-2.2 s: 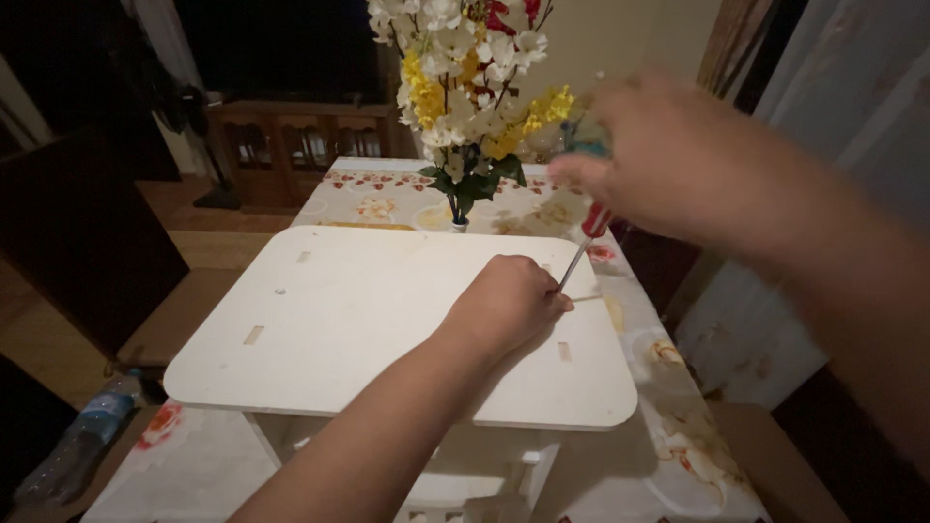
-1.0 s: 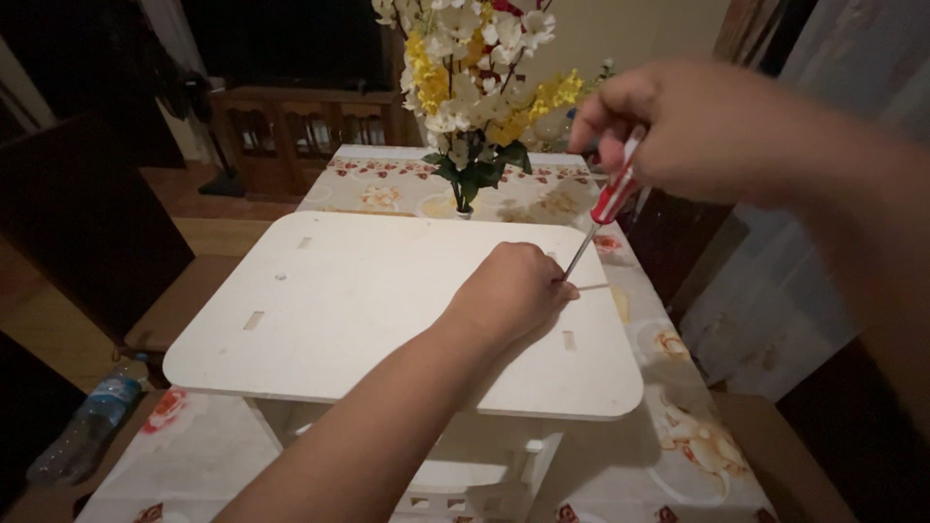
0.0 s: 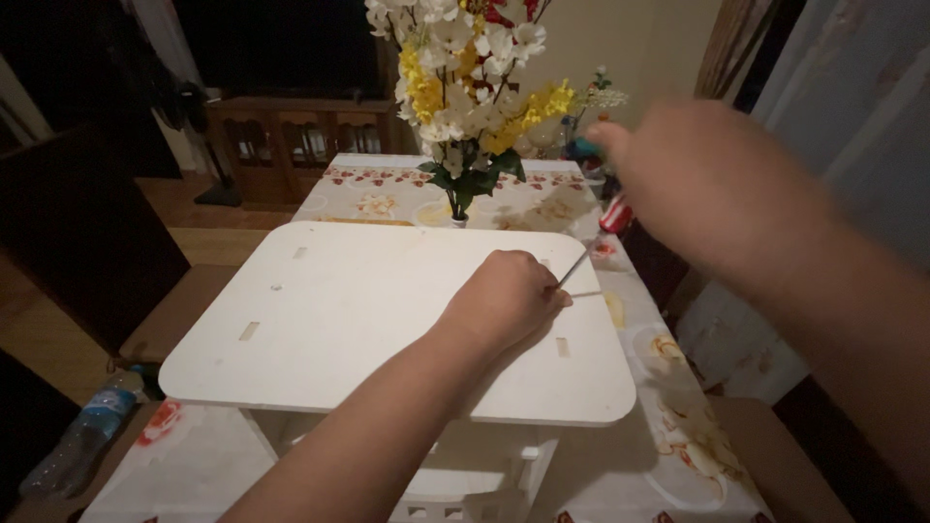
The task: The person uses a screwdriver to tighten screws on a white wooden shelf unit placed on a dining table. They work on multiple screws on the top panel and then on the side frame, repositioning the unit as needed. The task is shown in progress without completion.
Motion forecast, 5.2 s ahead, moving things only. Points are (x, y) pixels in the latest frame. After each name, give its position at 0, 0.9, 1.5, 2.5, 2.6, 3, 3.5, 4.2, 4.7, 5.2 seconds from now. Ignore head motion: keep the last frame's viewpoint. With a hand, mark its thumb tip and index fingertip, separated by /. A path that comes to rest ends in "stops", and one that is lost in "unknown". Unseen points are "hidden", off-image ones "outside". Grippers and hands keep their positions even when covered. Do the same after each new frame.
screwdriver with stars-and-stripes handle: (612, 221) (604, 217) (606, 223) (590, 217) (596, 217) (584, 212) (589, 208) (593, 206) (607, 226) (601, 218)
right hand: (609, 151)/(665, 157) (629, 164)/(627, 144) (592, 162)/(643, 133) (600, 173)/(598, 149) (600, 172)/(583, 150) (572, 151)/(590, 76) (584, 102)/(586, 76) (595, 155)/(572, 115) (606, 186)/(595, 145) (627, 167)/(604, 130)

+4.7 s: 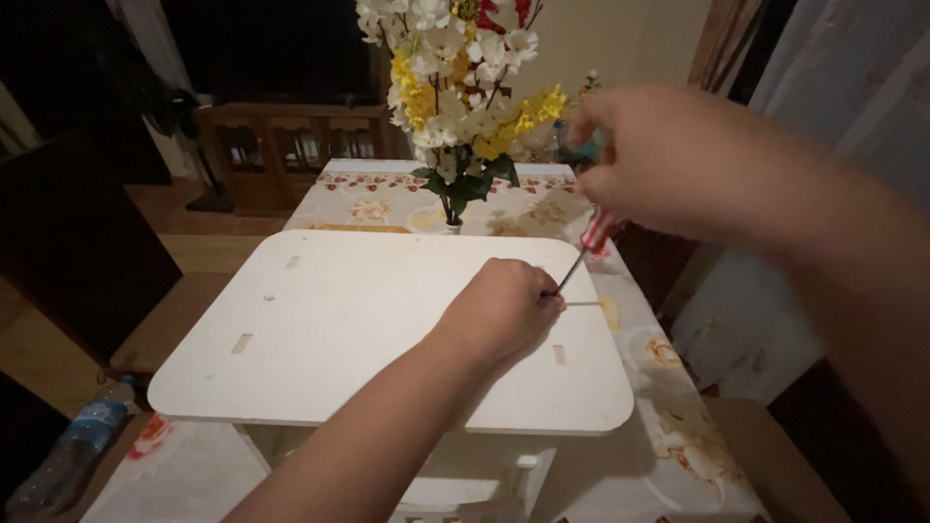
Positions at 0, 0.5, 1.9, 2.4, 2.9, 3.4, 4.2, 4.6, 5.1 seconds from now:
screwdriver with stars-and-stripes handle: (594, 232) (588, 223) (594, 270) (612, 234) (619, 233) (599, 224) (688, 239) (674, 253) outside
left hand: (558, 304)/(555, 301) (558, 302)/(555, 298) (555, 298)/(548, 299) (553, 300)/(546, 299) (556, 302)/(549, 298) (559, 301)/(548, 300) (562, 289)/(554, 297) (508, 244)/(510, 238) (168, 360)/(180, 337)
right hand: (592, 193)/(581, 151) (613, 174)/(589, 136) (526, 166)/(559, 132) (572, 179)/(560, 167) (593, 196)/(560, 159) (559, 183)/(589, 167) (713, 225)/(694, 205) (727, 222)/(735, 217) outside/(316, 483)

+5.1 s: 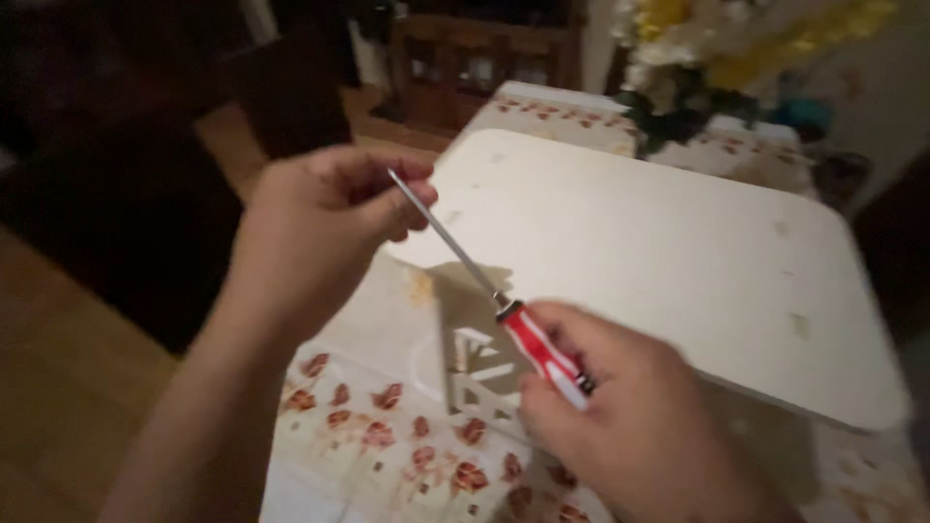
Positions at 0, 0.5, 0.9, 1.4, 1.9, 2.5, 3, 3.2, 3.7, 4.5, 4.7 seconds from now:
screwdriver with stars-and-stripes handle: (511, 317) (376, 430) (396, 434) (394, 444) (378, 423) stops
white rounded top panel: (639, 261) (639, 261) (639, 261) (639, 261) (639, 261) (650, 232) (714, 182) (581, 105) (278, 187) (417, 233) (438, 232)
white slatted shelf frame: (501, 370) (501, 370) (501, 370) (501, 370) (501, 370) (639, 381) (614, 355) (620, 325) (635, 309) stops
left hand: (427, 190)/(428, 176) (292, 389)/(286, 383) (301, 371)/(297, 366) (294, 383)/(296, 385) (393, 297)/(377, 246) (473, 268)/(472, 260) (479, 266)/(466, 221) (475, 262)/(462, 216) outside/(117, 206) (345, 300)/(351, 281) (365, 302)/(370, 288)
right hand: (525, 381)/(518, 337) (362, 453)/(378, 436) (378, 447)/(397, 441) (372, 464)/(399, 430) (404, 316)/(427, 276) (456, 244)/(445, 194) (518, 152)/(485, 106) (536, 109)/(504, 63) (227, 224)/(201, 213) (434, 329)/(436, 313) (453, 327)/(461, 308)

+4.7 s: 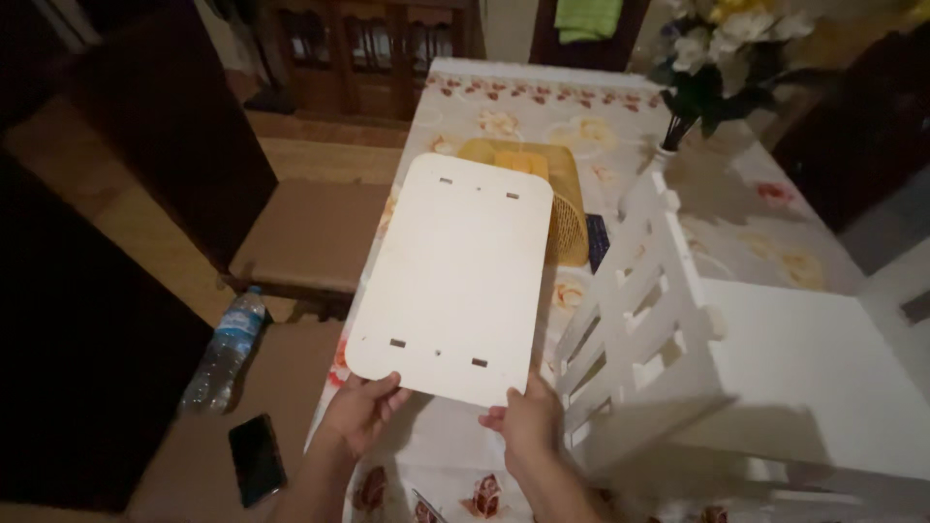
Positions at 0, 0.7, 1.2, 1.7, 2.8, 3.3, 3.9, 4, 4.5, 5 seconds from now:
screwdriver with stars-and-stripes handle: (432, 508) (432, 508) (432, 508) (432, 508) (432, 508) (432, 508) (410, 516) outside outside outside
white rounded top panel: (458, 273) (478, 279) (504, 283) (496, 293) stops
white slatted shelf frame: (770, 363) (770, 363) (770, 363) (814, 403) outside outside outside stops
left hand: (392, 376)/(389, 353) (424, 385)/(385, 356) (479, 387)/(435, 327) (549, 499)/(547, 429) (654, 354)/(628, 354) (645, 378)/(630, 367) outside outside outside (856, 450)/(837, 413)
right hand: (511, 394)/(510, 366) (518, 398)/(534, 369) (513, 522)/(524, 486) (643, 378)/(647, 365) outside outside outside (928, 503)/(923, 478) outside outside

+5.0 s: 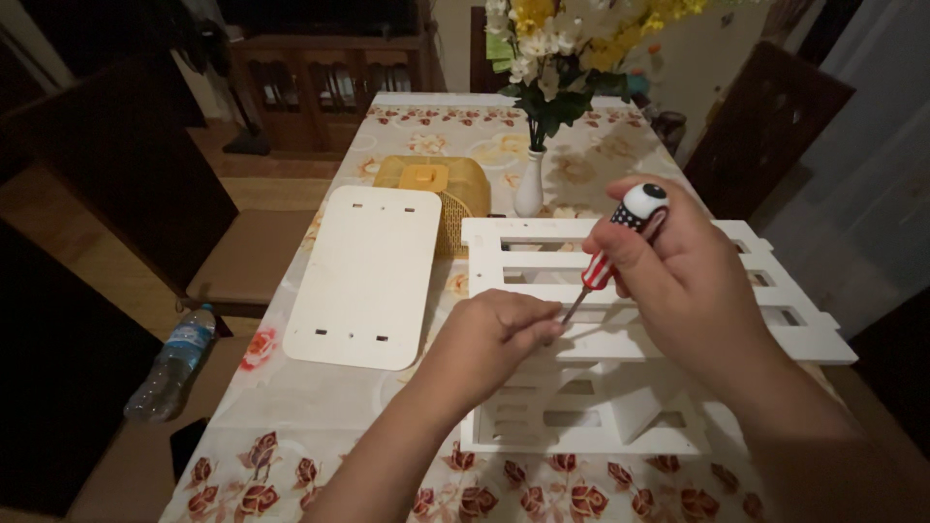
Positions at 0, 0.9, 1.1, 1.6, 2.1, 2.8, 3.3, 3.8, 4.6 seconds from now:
screwdriver with stars-and-stripes handle: (599, 269) (602, 278) (599, 289) (584, 262) (589, 259) (583, 261) (592, 268) (587, 256) (592, 253)
left hand: (558, 328)/(559, 308) (554, 337)/(547, 321) (558, 338)/(553, 325) (558, 339)/(551, 329) (557, 342)/(551, 328) (556, 343)/(548, 332) (556, 346)/(550, 335) (557, 344)/(550, 332) (557, 339)/(553, 325)
right hand: (609, 227)/(608, 196) (563, 211)/(569, 204) (603, 157)/(593, 223) (560, 156)/(600, 198) (607, 242)/(559, 270) (594, 244)/(567, 254) (562, 229)/(569, 212) (543, 223)/(596, 187) (569, 213)/(622, 180)

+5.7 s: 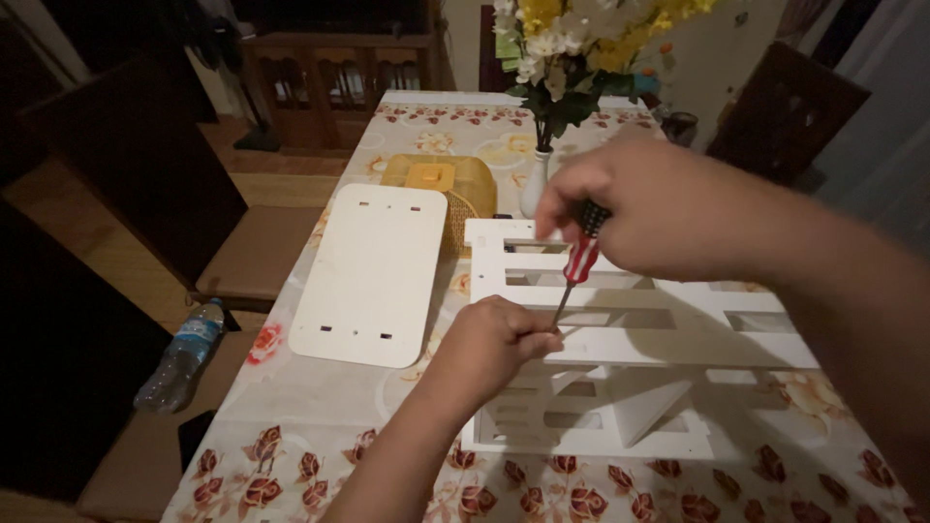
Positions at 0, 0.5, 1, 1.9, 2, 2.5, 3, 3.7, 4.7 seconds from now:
right hand: (588, 239)/(545, 231) (609, 230)/(588, 226) (574, 231)/(657, 235) (600, 241)/(637, 262) (621, 260)/(597, 258) (602, 260)/(674, 256) (572, 243)/(545, 206) (570, 250)/(521, 202) (570, 239)/(628, 240)

